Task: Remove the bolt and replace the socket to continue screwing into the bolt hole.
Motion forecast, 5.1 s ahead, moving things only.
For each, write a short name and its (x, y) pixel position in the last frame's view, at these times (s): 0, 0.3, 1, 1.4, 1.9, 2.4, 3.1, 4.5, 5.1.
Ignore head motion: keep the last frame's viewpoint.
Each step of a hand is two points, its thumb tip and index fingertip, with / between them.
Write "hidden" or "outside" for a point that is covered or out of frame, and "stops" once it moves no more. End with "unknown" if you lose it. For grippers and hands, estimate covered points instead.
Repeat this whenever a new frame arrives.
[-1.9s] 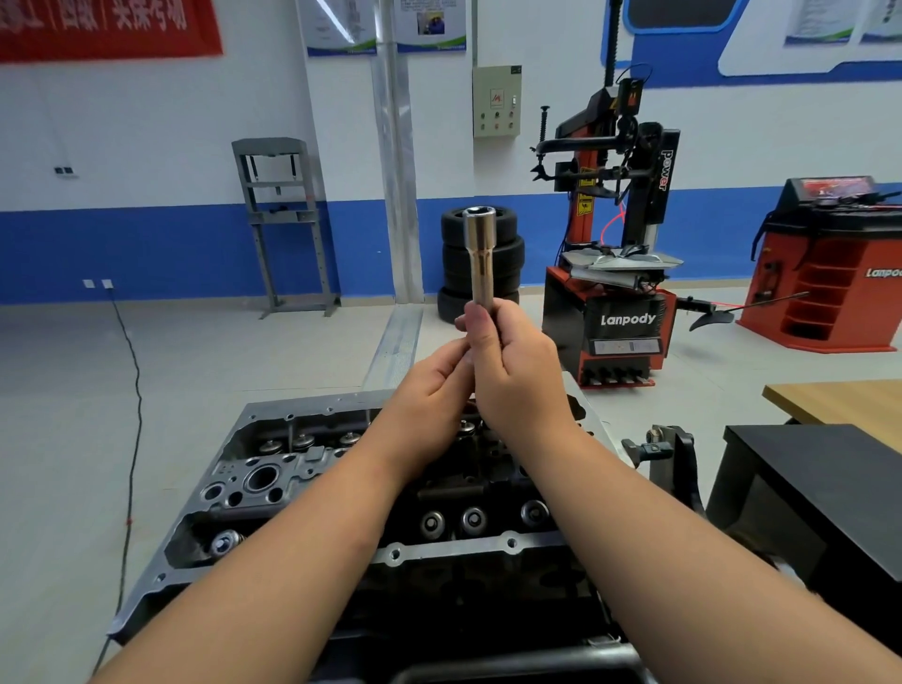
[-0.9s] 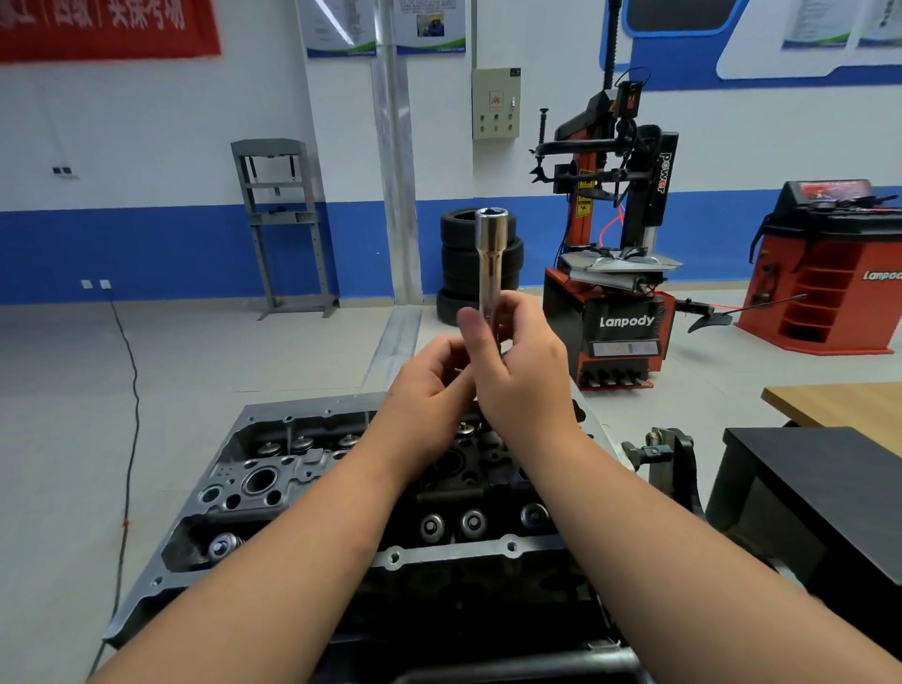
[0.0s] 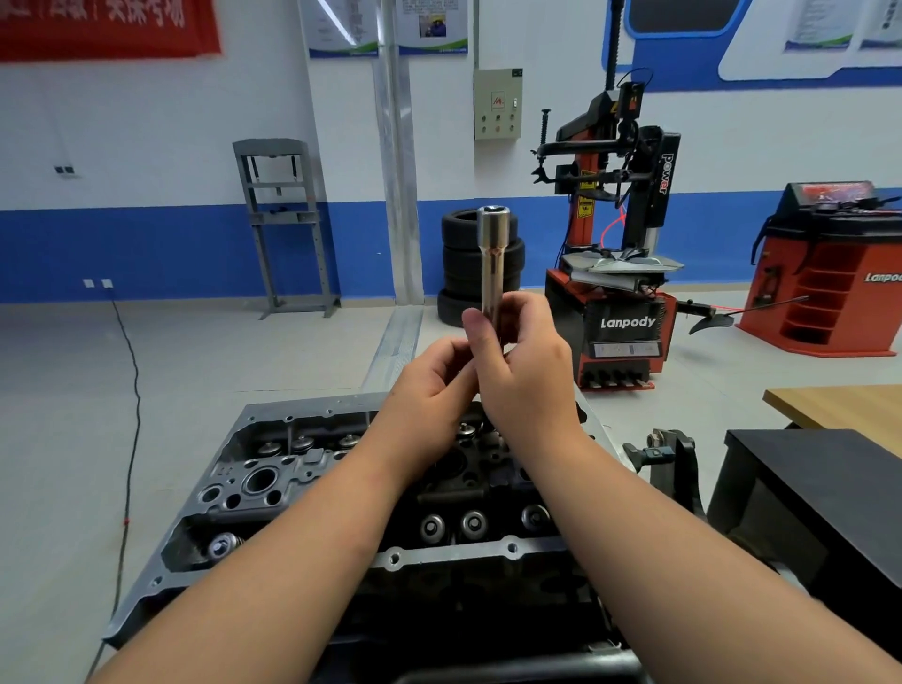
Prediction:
chrome socket extension bar: (492, 282) (484, 281) (472, 286) (477, 284) (481, 280) (476, 282) (485, 285) (469, 283) (472, 287)
right hand: (471, 311)/(483, 310) (475, 309)/(461, 320) (461, 316)/(464, 324) (464, 313)/(467, 321) (471, 309)/(464, 320) (474, 309)/(460, 326) (456, 315)/(474, 322) (465, 318)/(457, 323) (457, 318)/(459, 321)

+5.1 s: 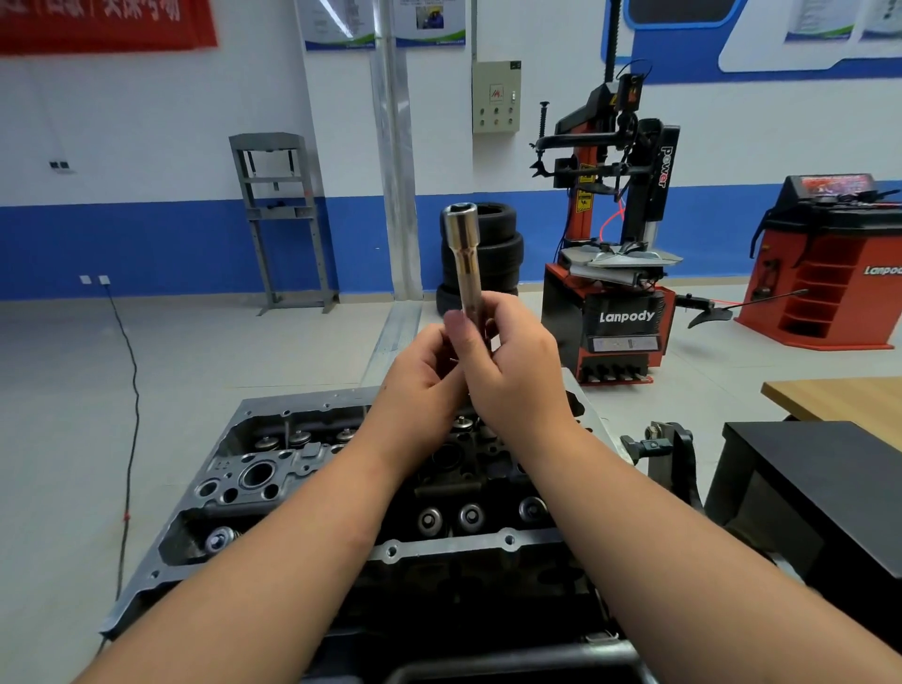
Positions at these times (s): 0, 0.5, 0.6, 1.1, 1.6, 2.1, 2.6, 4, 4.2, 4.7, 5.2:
chrome socket extension bar: (469, 279) (474, 278) (476, 278) (479, 278) (480, 273) (483, 273) (487, 274) (480, 277) (483, 272) (479, 275) (476, 275)
right hand: (453, 311)/(456, 314) (450, 312)/(466, 310) (460, 309)/(469, 317) (465, 305)/(469, 319) (472, 303)/(470, 314) (476, 297)/(464, 311) (473, 298)/(468, 306) (453, 307)/(477, 306) (471, 299)/(465, 319) (471, 303)/(457, 314) (469, 303)/(455, 308)

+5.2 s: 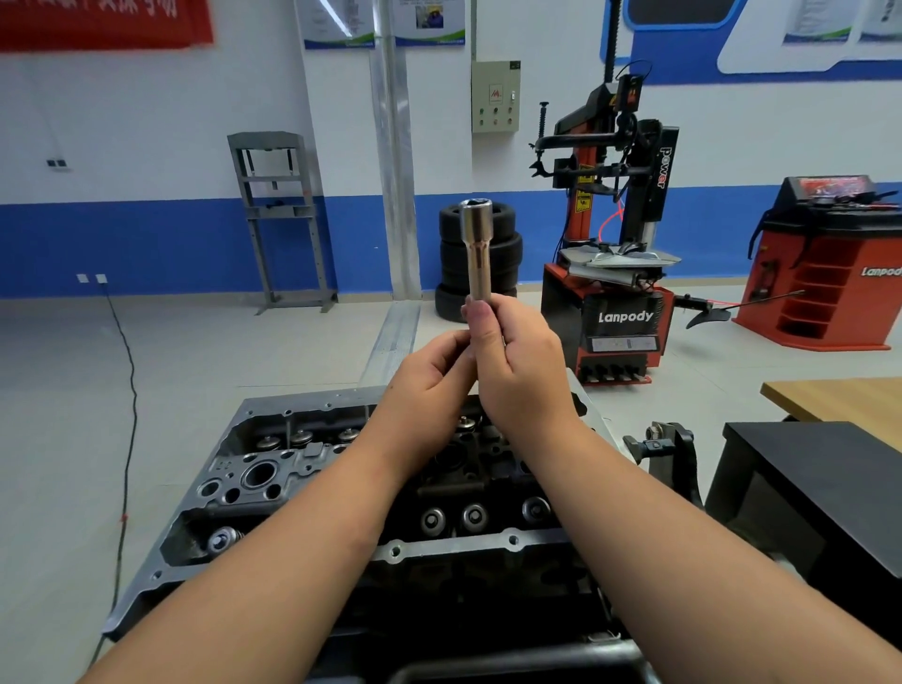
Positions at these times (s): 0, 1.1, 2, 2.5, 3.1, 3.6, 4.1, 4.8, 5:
right hand: (472, 303)/(458, 308) (458, 309)/(472, 313) (455, 309)/(476, 308) (460, 309)/(476, 312) (472, 305)/(467, 316) (472, 305)/(465, 314) (475, 303)/(469, 320) (466, 304)/(465, 312) (466, 309)/(470, 316)

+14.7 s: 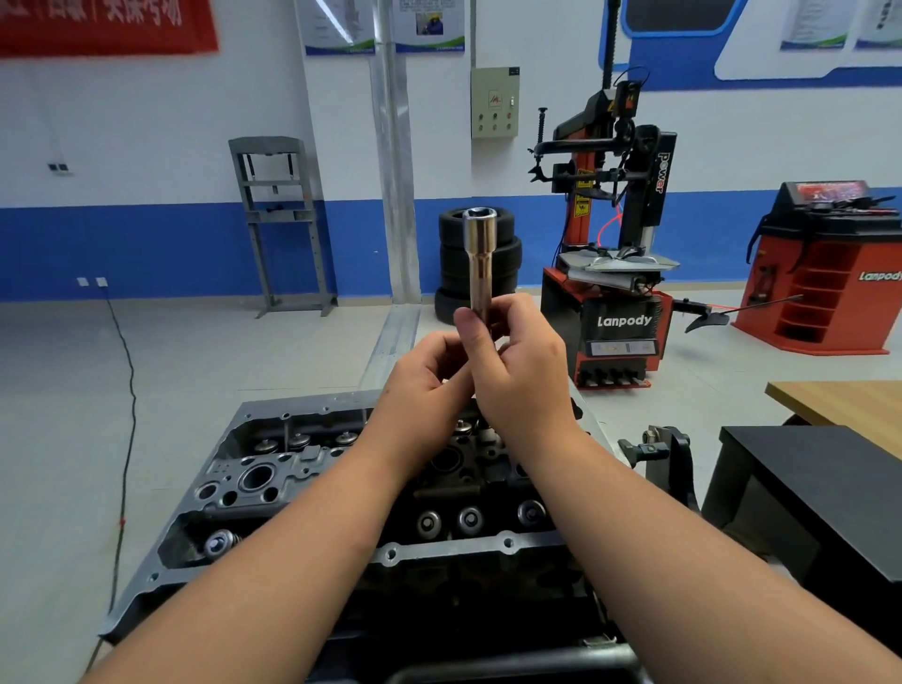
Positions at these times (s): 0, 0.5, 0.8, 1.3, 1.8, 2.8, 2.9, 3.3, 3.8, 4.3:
left hand: (490, 346)/(493, 342) (485, 342)/(493, 337) (490, 340)/(501, 333) (494, 347)/(495, 342) (492, 339)/(499, 329) (492, 353)/(498, 341) (495, 352)/(500, 338) (498, 352)/(506, 323) (492, 343)/(498, 335) (487, 345)/(495, 343)
right hand: (462, 310)/(469, 318) (464, 309)/(465, 319) (456, 307)/(474, 307) (458, 308)/(474, 309) (461, 309)/(475, 315) (475, 304)/(458, 318) (480, 299)/(462, 318) (456, 315)/(467, 326) (456, 312)/(468, 316) (462, 306)/(470, 313)

